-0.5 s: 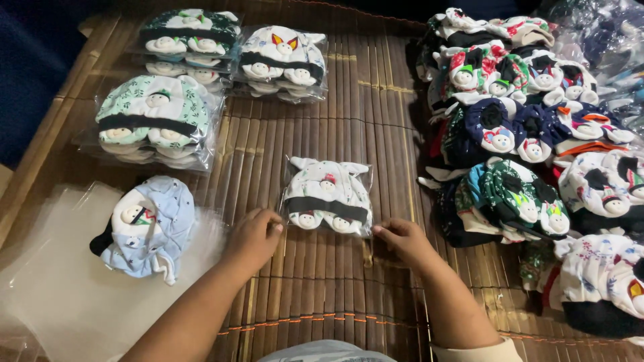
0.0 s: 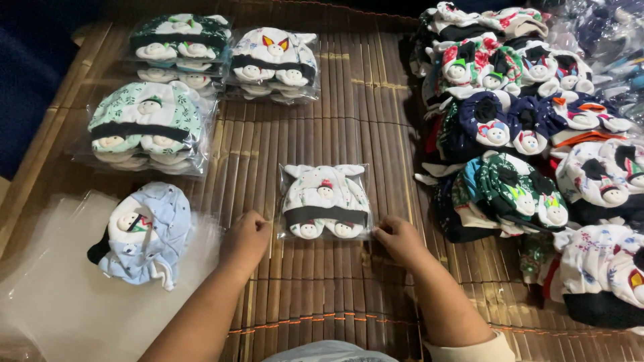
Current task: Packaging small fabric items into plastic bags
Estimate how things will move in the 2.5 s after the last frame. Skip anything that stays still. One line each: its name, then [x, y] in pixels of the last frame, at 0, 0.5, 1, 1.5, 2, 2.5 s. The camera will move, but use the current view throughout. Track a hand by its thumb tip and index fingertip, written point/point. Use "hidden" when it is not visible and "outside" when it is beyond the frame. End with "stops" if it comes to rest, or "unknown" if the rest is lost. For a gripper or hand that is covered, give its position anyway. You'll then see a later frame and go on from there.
left hand: [265, 226]/[264, 228] [280, 205]/[278, 208] [277, 202]/[269, 197] [321, 198]/[319, 170] stops
right hand: [376, 233]/[379, 231] [369, 211]/[371, 212] [374, 206]/[380, 208] [328, 197]/[330, 172] stops

